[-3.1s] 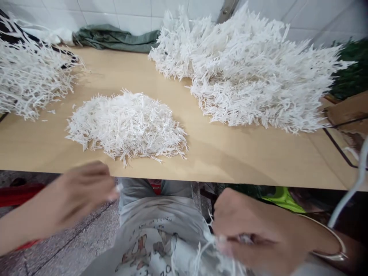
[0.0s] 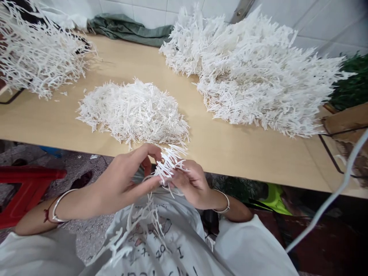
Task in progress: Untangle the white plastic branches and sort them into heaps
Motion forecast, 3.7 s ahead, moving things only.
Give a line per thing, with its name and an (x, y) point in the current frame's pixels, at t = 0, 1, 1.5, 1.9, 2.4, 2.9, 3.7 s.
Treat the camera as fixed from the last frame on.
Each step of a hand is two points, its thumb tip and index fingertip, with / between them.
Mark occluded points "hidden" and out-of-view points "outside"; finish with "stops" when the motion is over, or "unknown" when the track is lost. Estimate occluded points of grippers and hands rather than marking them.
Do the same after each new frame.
white plastic branch: (155, 192) (169, 181) (178, 202) (236, 212) (193, 185) (190, 180) (174, 159)
left hand: (160, 175)/(160, 161) (165, 165)/(157, 174) (160, 188)/(155, 197) (110, 142)/(112, 153) (139, 74)/(132, 75) (136, 72)/(130, 78) (160, 125)/(160, 106)
right hand: (170, 173)/(171, 186) (170, 169)/(185, 186) (174, 187)/(194, 205) (255, 175)/(259, 206) (210, 162)/(207, 183) (204, 157)/(202, 177) (186, 143)/(181, 160)

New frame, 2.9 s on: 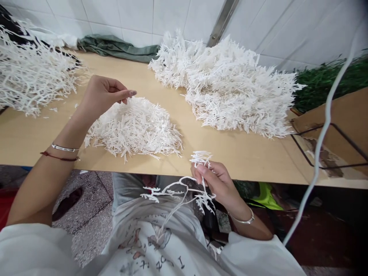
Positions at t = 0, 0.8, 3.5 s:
white plastic branch: (187, 189) (171, 169) (209, 186)
left hand: (129, 89)/(123, 94) (157, 139)/(155, 123) (146, 111)/(138, 121)
right hand: (198, 165)/(198, 184) (181, 154)/(177, 170) (237, 166)/(232, 184)

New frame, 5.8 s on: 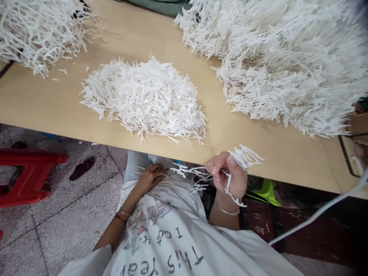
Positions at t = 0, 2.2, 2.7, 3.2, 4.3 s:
white plastic branch: (213, 176) (321, 168) (324, 44) (209, 84) hidden
right hand: (230, 156)/(214, 172) outside/(348, 163) (276, 26)/(288, 69) (159, 81)/(180, 77) unknown

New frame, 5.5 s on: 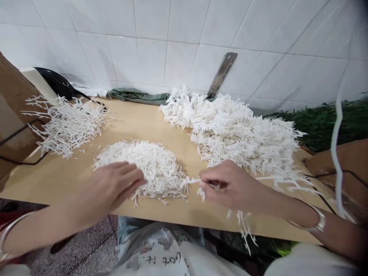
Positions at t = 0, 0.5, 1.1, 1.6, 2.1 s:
white plastic branch: (230, 195) (206, 178) (182, 177) (212, 219) hidden
left hand: (141, 182)/(137, 187) (148, 156)/(149, 158) (167, 185)/(169, 171) (125, 250)/(144, 256) (130, 153)/(137, 153)
right hand: (204, 186)/(223, 195) (185, 167)/(205, 172) (167, 171)/(192, 181) (207, 266)/(239, 262) unknown

